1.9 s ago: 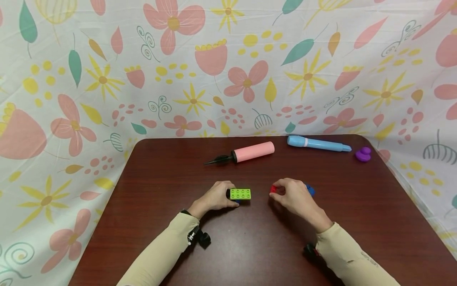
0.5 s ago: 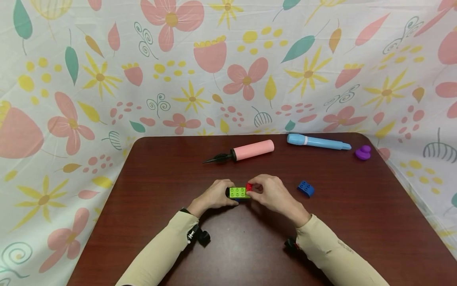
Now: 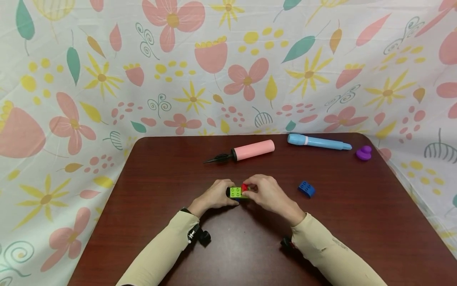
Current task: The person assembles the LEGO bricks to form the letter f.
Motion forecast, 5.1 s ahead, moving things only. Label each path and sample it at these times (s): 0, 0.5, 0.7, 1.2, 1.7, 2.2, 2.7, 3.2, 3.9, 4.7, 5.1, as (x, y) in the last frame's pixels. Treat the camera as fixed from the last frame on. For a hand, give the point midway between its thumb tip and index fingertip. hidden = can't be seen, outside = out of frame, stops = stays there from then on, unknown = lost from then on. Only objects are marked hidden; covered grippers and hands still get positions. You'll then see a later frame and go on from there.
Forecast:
right hand: (250, 190) (247, 191) (246, 190) (245, 190) (243, 190) (243, 190) (243, 191) (244, 192) (244, 192) (247, 186) (255, 182)

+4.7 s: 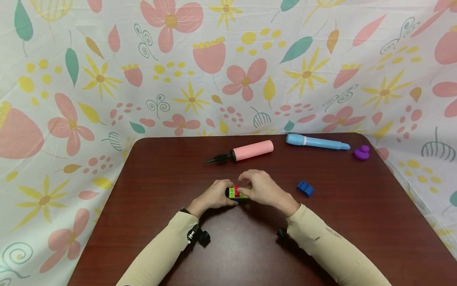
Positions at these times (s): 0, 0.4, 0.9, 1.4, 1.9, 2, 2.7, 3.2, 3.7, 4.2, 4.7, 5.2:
right hand: (246, 186) (254, 182) (267, 178) (279, 176) (291, 175) (294, 176) (302, 177) (307, 178) (311, 179) (309, 183) stops

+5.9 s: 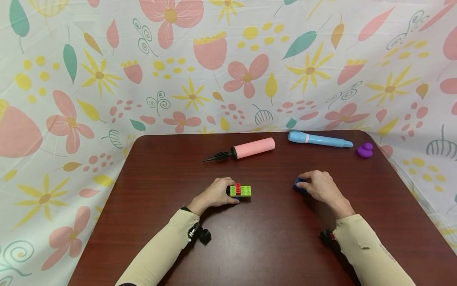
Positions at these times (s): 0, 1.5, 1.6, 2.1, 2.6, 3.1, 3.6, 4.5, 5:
blue LEGO brick: (300, 185) (275, 182) (273, 182) (264, 183) (256, 185) (251, 185) (247, 186) (243, 186) (242, 185)
right hand: (305, 180) (279, 177) (277, 178) (269, 178) (260, 181) (254, 183) (251, 183) (247, 184) (246, 184)

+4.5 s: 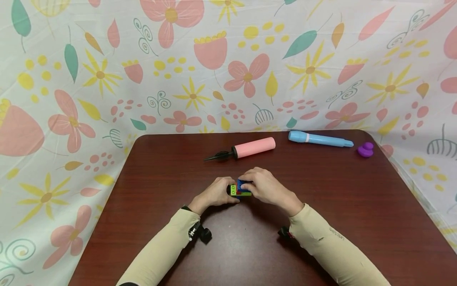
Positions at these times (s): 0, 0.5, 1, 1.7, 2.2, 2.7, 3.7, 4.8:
right hand: (247, 183) (246, 183) (246, 184) (246, 184) (246, 184) (246, 183) (247, 173) (248, 176)

